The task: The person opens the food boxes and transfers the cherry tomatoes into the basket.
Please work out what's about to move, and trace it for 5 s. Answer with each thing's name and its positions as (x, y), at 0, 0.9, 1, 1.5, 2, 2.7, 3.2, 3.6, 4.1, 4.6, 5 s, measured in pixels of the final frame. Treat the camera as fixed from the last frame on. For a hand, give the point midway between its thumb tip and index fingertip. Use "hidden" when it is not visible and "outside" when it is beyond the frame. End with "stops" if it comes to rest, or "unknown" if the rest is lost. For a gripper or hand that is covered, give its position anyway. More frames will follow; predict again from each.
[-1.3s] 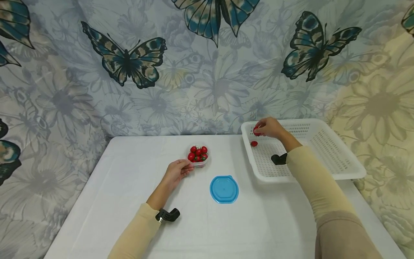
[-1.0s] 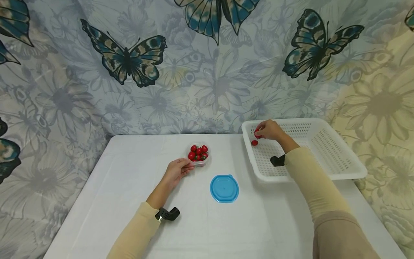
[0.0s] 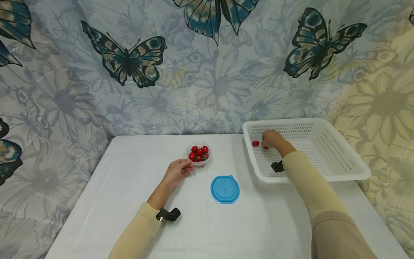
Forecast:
right hand: (271, 144) (271, 139) (271, 137) (263, 125) (248, 123) (226, 130) (214, 138) (206, 145) (197, 152) (198, 157) (198, 158)

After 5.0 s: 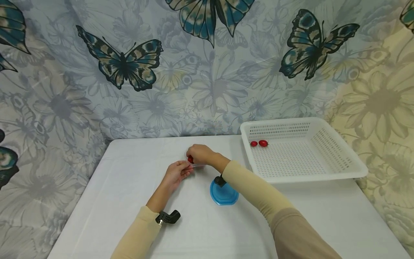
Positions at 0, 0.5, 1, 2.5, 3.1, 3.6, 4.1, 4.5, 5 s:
red cherry tomato: (191, 158) (190, 158) (190, 155) (196, 147) (196, 147) (200, 144) (209, 136) (218, 131) (232, 125)
right hand: (196, 160) (196, 160) (194, 158) (200, 149) (201, 149) (204, 145) (214, 138) (223, 134) (237, 127)

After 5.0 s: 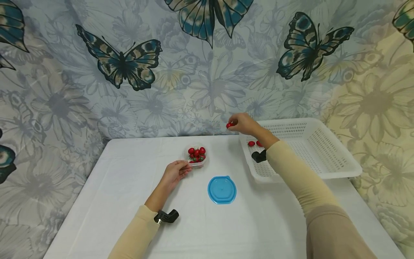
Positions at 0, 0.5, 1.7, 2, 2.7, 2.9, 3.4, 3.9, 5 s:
red cherry tomato: (230, 125) (245, 124) (266, 132) (267, 133) (268, 141) stops
right hand: (235, 127) (250, 125) (272, 133) (274, 135) (275, 143) (275, 143) (273, 135) (262, 125) (221, 132)

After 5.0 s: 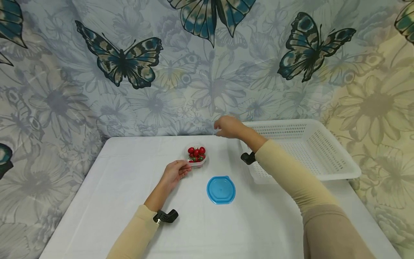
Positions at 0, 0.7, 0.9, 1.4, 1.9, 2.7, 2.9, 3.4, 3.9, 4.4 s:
red cherry tomato: (202, 150) (202, 150) (202, 150) (201, 151) (201, 152) (200, 151) (200, 151) (201, 149) (203, 148) (206, 143)
right hand: (221, 132) (207, 146) (206, 149) (206, 151) (206, 153) (206, 154) (207, 154) (207, 154) (209, 152) (210, 147)

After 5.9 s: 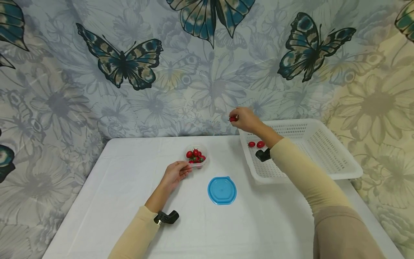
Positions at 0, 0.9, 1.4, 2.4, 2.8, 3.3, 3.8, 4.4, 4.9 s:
red cherry tomato: (233, 118) (265, 117) (274, 123) (279, 137) (277, 142) stops
right hand: (236, 121) (268, 118) (278, 124) (285, 139) (284, 142) (282, 145) (283, 143) (273, 134) (261, 128)

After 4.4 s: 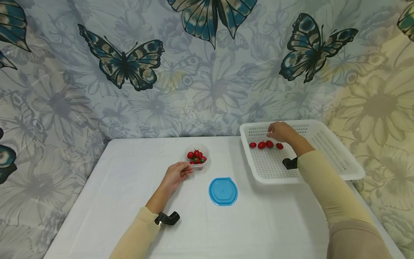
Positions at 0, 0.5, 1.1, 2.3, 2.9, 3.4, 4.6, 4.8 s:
right hand: (275, 134) (262, 129) (245, 128) (209, 139) (198, 150) (195, 155) stops

